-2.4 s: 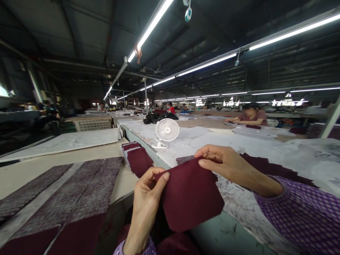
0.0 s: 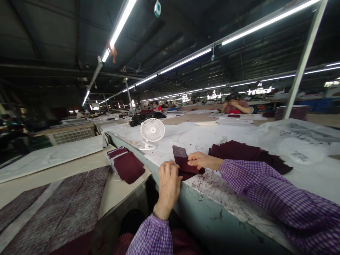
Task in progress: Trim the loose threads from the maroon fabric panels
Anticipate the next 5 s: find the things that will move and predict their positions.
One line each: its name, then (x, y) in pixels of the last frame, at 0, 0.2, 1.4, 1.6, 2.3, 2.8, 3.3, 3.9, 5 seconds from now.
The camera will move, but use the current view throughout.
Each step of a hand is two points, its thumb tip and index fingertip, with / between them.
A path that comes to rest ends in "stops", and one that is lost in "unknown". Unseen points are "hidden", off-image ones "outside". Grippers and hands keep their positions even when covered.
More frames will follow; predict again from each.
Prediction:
maroon fabric panel: (185, 161) (186, 162) (218, 135) (199, 168) (205, 188) (209, 190) (212, 191) stops
left hand: (179, 175)/(181, 168) (181, 175)/(185, 173) (185, 167)/(186, 165) (180, 160)/(181, 161) (192, 177)/(193, 170) (200, 165)/(200, 166) (203, 169)/(210, 171) (204, 171)/(212, 171) (205, 171)/(211, 173)
right hand: (187, 164)/(190, 165) (189, 160)/(190, 162) (217, 127)/(217, 129) (202, 167)/(203, 169) (203, 171)/(196, 162) (210, 174)/(201, 166) (214, 166)/(209, 166) (214, 169)/(211, 170) (217, 168)/(215, 173)

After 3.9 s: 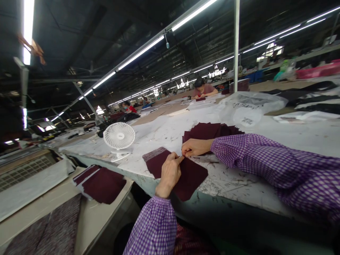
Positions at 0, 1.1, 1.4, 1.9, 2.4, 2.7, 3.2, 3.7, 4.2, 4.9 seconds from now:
maroon fabric panel: (190, 178) (188, 178) (188, 178) (186, 178) (181, 180) (179, 182) (175, 184) (174, 185) (175, 183) (204, 133)
left hand: (178, 162)/(186, 159) (179, 162)/(186, 161) (179, 162)/(186, 159) (178, 163)/(181, 165) (168, 170)/(172, 170) (166, 171)/(170, 171) (158, 174)/(161, 172) (154, 177)/(160, 178) (159, 180)/(161, 175) (151, 168)/(156, 168)
right hand: (187, 156)/(185, 158) (188, 155)/(188, 160) (185, 155)/(187, 160) (187, 156)/(187, 161) (188, 157)/(183, 164) (187, 159)/(176, 166) (183, 163)/(170, 169) (180, 162)/(165, 172) (175, 169)/(175, 166) (171, 145)/(171, 146)

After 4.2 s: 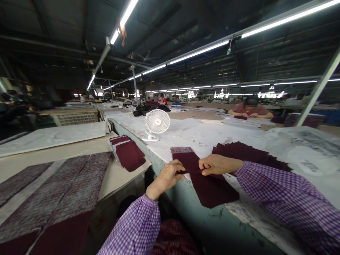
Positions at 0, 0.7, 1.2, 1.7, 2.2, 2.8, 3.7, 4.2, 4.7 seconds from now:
maroon fabric panel: (212, 188) (244, 155) stops
maroon fabric panel: (185, 157) (185, 157) (188, 157) (223, 130) (204, 181) (207, 180) (213, 192) (214, 192) (216, 190)
left hand: (185, 176)/(188, 172) (180, 161)/(184, 163) (183, 164)/(184, 165) (183, 161)/(182, 162) (195, 164)/(189, 155) (190, 157)/(191, 157) (207, 168)/(210, 169) (208, 168)/(210, 172) (210, 167)/(213, 170)
right hand: (204, 174)/(203, 171) (206, 150)/(204, 151) (194, 152)/(196, 155) (230, 128)/(230, 131) (204, 168)/(201, 170) (215, 166)/(203, 157) (220, 172)/(214, 172) (220, 172)/(211, 171) (218, 168)/(209, 165)

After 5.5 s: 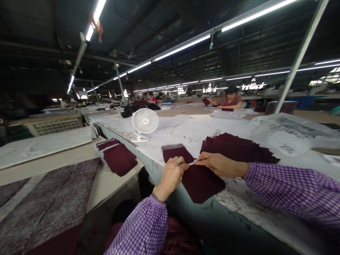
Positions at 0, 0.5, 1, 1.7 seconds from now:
left hand: (187, 166)/(190, 170) (179, 167)/(183, 170) (176, 168)/(180, 172) (177, 172)/(183, 165)
right hand: (207, 165)/(194, 166) (202, 167)/(184, 168) (202, 167)/(183, 168) (195, 169)/(182, 162)

